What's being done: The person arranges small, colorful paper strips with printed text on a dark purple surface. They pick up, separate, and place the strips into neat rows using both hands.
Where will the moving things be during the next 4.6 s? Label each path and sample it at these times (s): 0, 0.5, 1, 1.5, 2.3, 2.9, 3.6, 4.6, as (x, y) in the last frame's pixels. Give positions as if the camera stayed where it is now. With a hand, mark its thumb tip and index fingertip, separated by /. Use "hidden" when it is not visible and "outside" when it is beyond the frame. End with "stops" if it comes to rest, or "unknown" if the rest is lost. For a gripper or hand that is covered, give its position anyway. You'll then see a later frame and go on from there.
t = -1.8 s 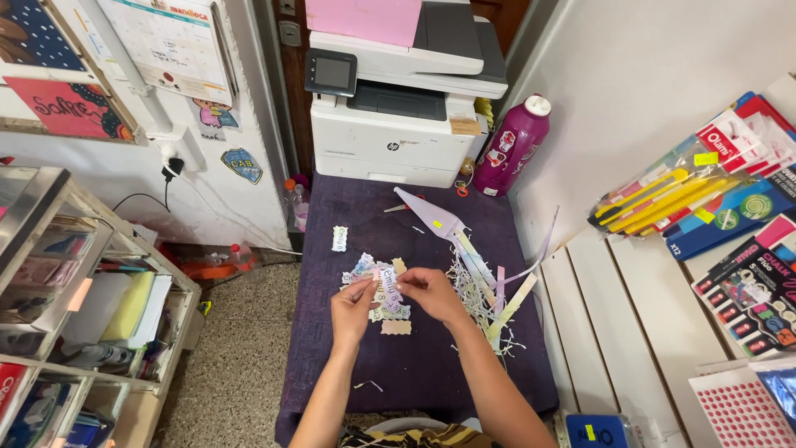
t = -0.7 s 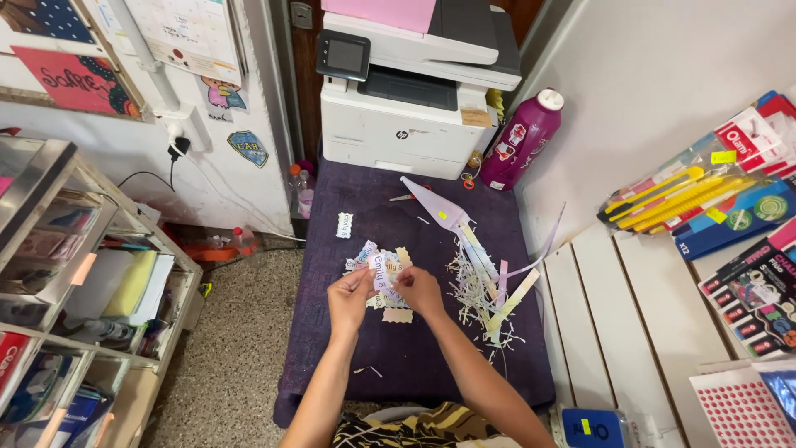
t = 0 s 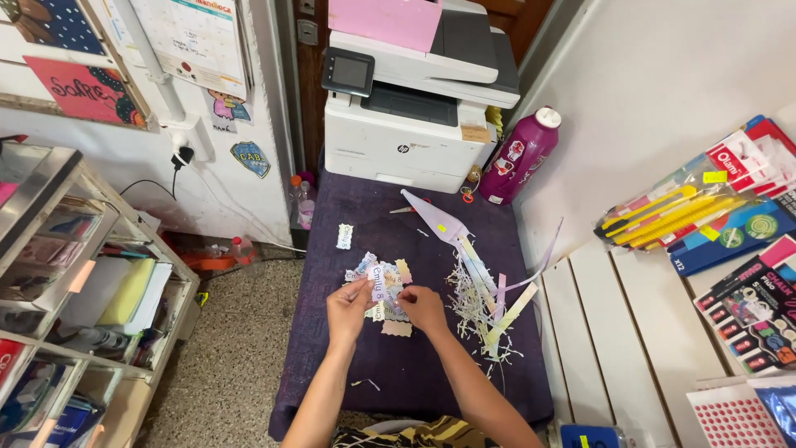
stack of pastel name labels: (377, 283) (378, 283) (384, 283) (373, 282) (354, 281) (362, 280) (371, 282) (336, 283)
yellow name label: hidden hidden hidden hidden (382, 268) (384, 267) (372, 281) (336, 283)
left hand: (373, 281)/(370, 277) (373, 281)/(372, 277) (375, 279)/(375, 277) (367, 281)/(365, 277) (348, 281)/(348, 277) (356, 280)/(356, 275) (365, 281)/(365, 276) (332, 283)/(331, 280)
right hand: (399, 303)/(397, 300) (393, 280)/(393, 276) (387, 283)/(391, 279) (394, 270)/(396, 268) (379, 277)/(390, 273) (386, 273)/(391, 263) (373, 282)/(376, 275) (382, 263)/(382, 253)

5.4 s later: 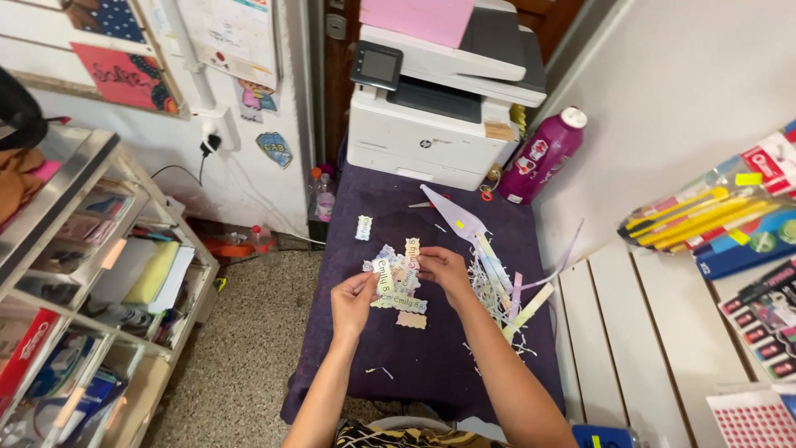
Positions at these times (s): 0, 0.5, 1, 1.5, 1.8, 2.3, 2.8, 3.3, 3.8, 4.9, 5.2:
stack of pastel name labels: (383, 275) (393, 275) (394, 278) (399, 276) (399, 278) (398, 280) (397, 279) (396, 275) (398, 276) (387, 273) (386, 274)
pink and yellow name label: (412, 254) (430, 266) (402, 273) (400, 275) (399, 278) (398, 280) (397, 279) (396, 275) hidden hidden hidden
pale green name label: (409, 304) (409, 304) (409, 304) (409, 304) (409, 304) (407, 304) (413, 293) (414, 265) (399, 274) (387, 273) (386, 274)
left hand: (379, 275)/(377, 271) (389, 274)/(386, 269) (391, 275)/(390, 271) (397, 278)/(396, 273) (393, 278)/(392, 273) (393, 278)/(392, 273) (392, 277)/(391, 273) (390, 275)/(389, 271) (392, 275)/(389, 271) (383, 273)/(381, 270) (382, 273)/(380, 270)
right hand: (417, 258)/(420, 252) (425, 275)/(425, 252) (407, 277)/(407, 248) (402, 277)/(404, 257) (408, 269)/(407, 257) (403, 309)/(409, 296) (415, 297)/(416, 293) (416, 266)/(418, 261) (403, 275)/(405, 271) (411, 313)/(414, 301) (419, 294)/(418, 290)

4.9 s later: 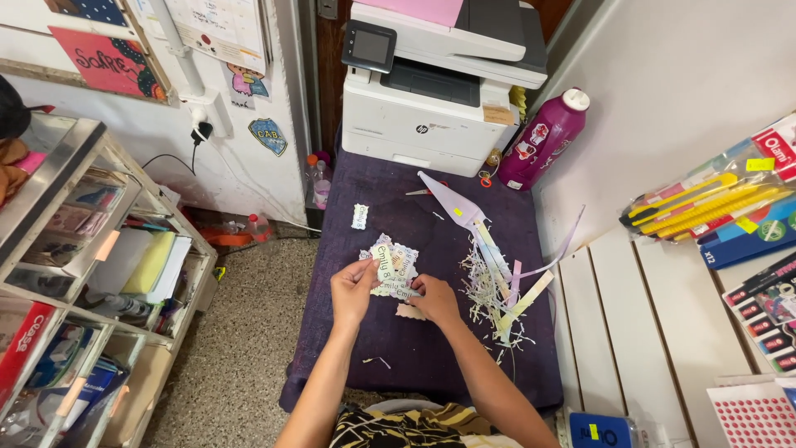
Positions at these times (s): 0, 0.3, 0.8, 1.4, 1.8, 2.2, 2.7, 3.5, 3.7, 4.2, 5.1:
pale blue name label: (405, 291) (410, 279) (401, 263) (393, 268) (386, 264) (382, 264) (382, 264) hidden hidden hidden hidden
mint and white name label: hidden hidden hidden hidden hidden hidden (400, 266) (395, 261) (395, 263) (380, 263) (369, 266)
right hand: (409, 301)/(412, 289) (416, 282)/(416, 278) (402, 265)/(404, 258) (400, 267)/(401, 266) (400, 275)/(398, 268) (389, 285)/(392, 273) (404, 285)/(404, 281) (396, 260)/(401, 254) (395, 263)/(400, 258) (407, 240)/(410, 237) (400, 265)/(403, 262)

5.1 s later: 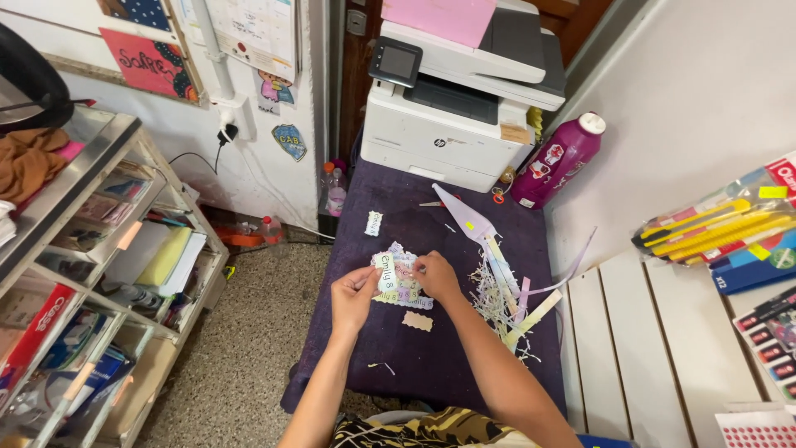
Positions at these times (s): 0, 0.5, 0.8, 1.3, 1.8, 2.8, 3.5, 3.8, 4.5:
stack of pastel name labels: (386, 271) (399, 270) (403, 268) (389, 263) (377, 265) (391, 268) (401, 270) (398, 274) (387, 220)
pink and yellow name label: (408, 271) (413, 261) (401, 268) (388, 264) (378, 266) (388, 268) hidden hidden hidden
left hand: (382, 270)/(380, 266) (392, 270)/(390, 265) (394, 268)/(393, 264) (384, 264)/(384, 259) (373, 266)/(372, 261) (383, 269)/(383, 264) (392, 272)/(392, 265) (390, 277)/(390, 271) (328, 296)/(329, 289)
right hand: (413, 274)/(416, 272) (421, 264)/(422, 258) (407, 267)/(409, 261) (406, 254)/(410, 249) (409, 277)/(414, 270) (405, 262)/(409, 260) (402, 271)/(406, 263) (401, 278)/(403, 273) (393, 224)/(399, 224)

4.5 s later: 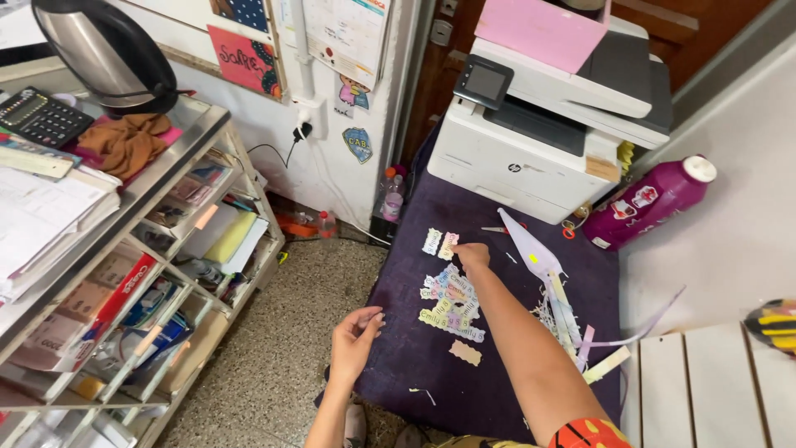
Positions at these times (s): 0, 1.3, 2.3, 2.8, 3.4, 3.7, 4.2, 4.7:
small stack of pastel name labels: hidden hidden (443, 299) (448, 303) (451, 303) (462, 308) (457, 305) (452, 302)
left hand: (379, 317)/(381, 308) (456, 327)/(455, 316) (443, 308)/(439, 304) (447, 310)/(443, 304) (449, 309)/(446, 302) (461, 314)/(457, 306) (455, 311)/(450, 304) (451, 308)/(445, 301)
right hand: (451, 247)/(457, 247) (487, 304)/(489, 301) (459, 312)/(470, 313) (471, 315)/(478, 314) (472, 313)/(476, 311) (468, 315)/(472, 312) (476, 311)/(480, 307) (467, 321)/(475, 316)

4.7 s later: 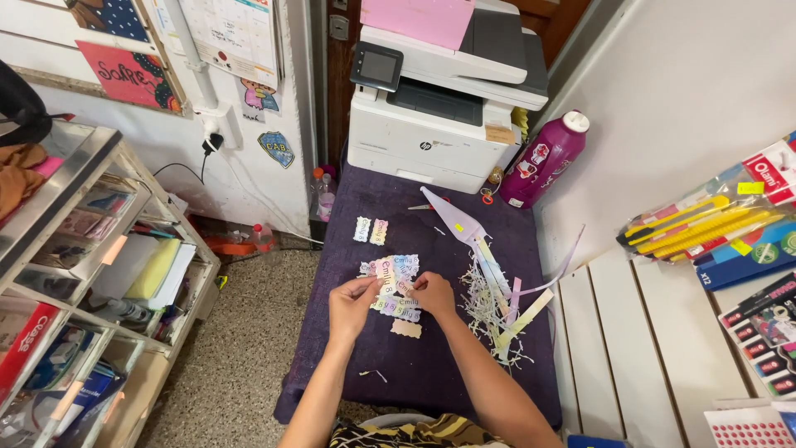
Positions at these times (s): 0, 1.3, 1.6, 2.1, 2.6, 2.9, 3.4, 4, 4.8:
white and blue name label: hidden hidden hidden (408, 291) (412, 291) (413, 270) (394, 273) stops
right hand: (409, 295)/(415, 289) (397, 276)/(403, 274) (396, 274)/(400, 271) (411, 305)/(416, 295) (418, 300)/(419, 296) (416, 275)/(418, 270) (399, 275)/(404, 270) (398, 267)/(400, 256) (395, 266)/(394, 256)

